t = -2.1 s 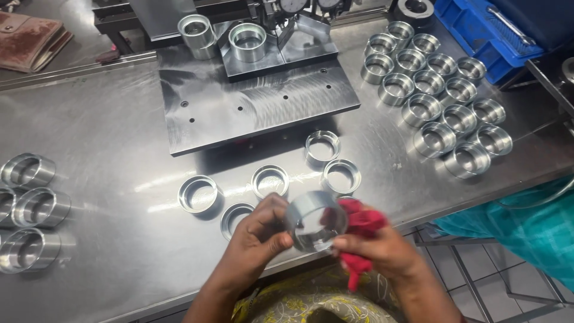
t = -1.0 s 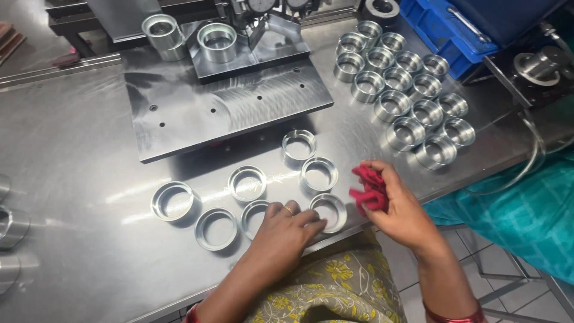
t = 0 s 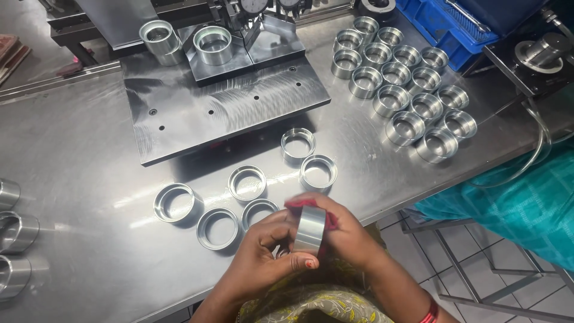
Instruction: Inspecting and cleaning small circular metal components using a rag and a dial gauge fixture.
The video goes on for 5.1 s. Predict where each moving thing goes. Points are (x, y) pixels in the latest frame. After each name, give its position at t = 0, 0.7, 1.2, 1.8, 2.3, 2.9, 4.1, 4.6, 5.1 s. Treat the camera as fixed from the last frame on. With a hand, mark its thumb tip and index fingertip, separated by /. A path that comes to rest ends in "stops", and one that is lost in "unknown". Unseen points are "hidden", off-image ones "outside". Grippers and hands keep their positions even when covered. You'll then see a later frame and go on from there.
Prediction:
red rag: (312, 212) (358, 227) (310, 222) (340, 193) (342, 191) (371, 208) (356, 231) (330, 212) (363, 198)
shiny metal ring: (260, 216) (260, 216) (260, 216) (222, 242) (164, 255) (99, 269) stops
shiny metal ring: (309, 229) (306, 205) (297, 196) (231, 199) (119, 228) (123, 220) stops
shiny metal ring: (175, 204) (175, 204) (175, 204) (142, 219) (1, 276) (24, 259) stops
shiny metal ring: (247, 184) (247, 184) (247, 184) (186, 200) (54, 256) (75, 236) stops
shiny metal ring: (218, 230) (218, 230) (218, 230) (118, 275) (31, 314) (49, 297) stops
shiny metal ring: (298, 144) (298, 144) (298, 144) (298, 144) (298, 144) (282, 172) (303, 207) (293, 211) (235, 197)
left hand: (314, 263)/(312, 246) (276, 214)/(291, 184) (247, 221)/(243, 177) (210, 245)/(215, 202) (117, 255)/(119, 218) (290, 192)/(286, 184) (275, 223)/(293, 200) (308, 231)/(285, 180) (298, 204)/(317, 183)
right hand: (306, 233)/(291, 209) (330, 236)/(326, 205) (307, 219)/(302, 206) (332, 195)/(331, 172) (340, 205)/(334, 171) (362, 213)/(359, 183) (333, 234)/(324, 198) (316, 222)/(315, 193) (358, 205)/(359, 173)

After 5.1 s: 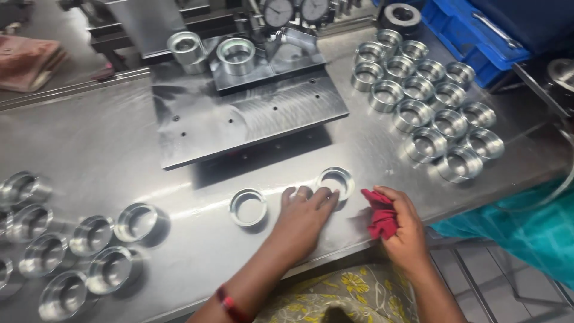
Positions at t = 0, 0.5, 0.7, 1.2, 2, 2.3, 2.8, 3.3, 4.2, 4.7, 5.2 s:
red rag: (380, 214) (343, 230) (333, 231) (377, 246) (366, 227) (362, 227) (365, 218) (363, 206) (291, 196) hidden hidden
shiny metal ring: (248, 208) (248, 208) (248, 208) (248, 208) (248, 208) (248, 208) (184, 230) (141, 246) hidden hidden hidden
shiny metal ring: (335, 185) (327, 235) (319, 242) (329, 220) (313, 229) (308, 228) (254, 222) (212, 234) hidden hidden hidden
shiny metal ring: (425, 145) (425, 145) (425, 145) (425, 145) (425, 145) (425, 145) hidden hidden (419, 114) (323, 47) (287, 17)
left hand: (313, 216)/(333, 196) (334, 260)/(325, 254) (329, 258)/(325, 248) (307, 232)/(315, 221) (313, 222)/(333, 196) (333, 248)/(320, 206) (269, 233)/(245, 207) (187, 250)/(161, 207) (167, 213)/(159, 199) (311, 209)/(312, 205) (257, 198)/(248, 185)
right hand: (375, 221)/(377, 189) (322, 236)/(312, 208) (314, 245)/(306, 215) (352, 246)/(343, 214) (359, 224)/(356, 204) (358, 225)/(356, 206) (366, 220)/(357, 202) (361, 211)/(359, 193) (403, 145)/(412, 121) (329, 81)/(327, 69) (296, 47)/(287, 33)

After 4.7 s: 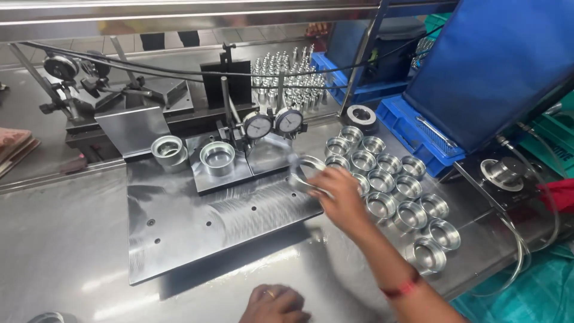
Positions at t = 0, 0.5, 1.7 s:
shiny metal ring: (307, 172) (273, 141) (288, 275)
shiny metal ring: (379, 207) (379, 207) (278, 158)
left hand: outside/(298, 318) (237, 310)/(228, 294) (280, 296)/(283, 290)
right hand: (311, 194)/(309, 183) (280, 158)/(271, 147) (284, 174)/(278, 166)

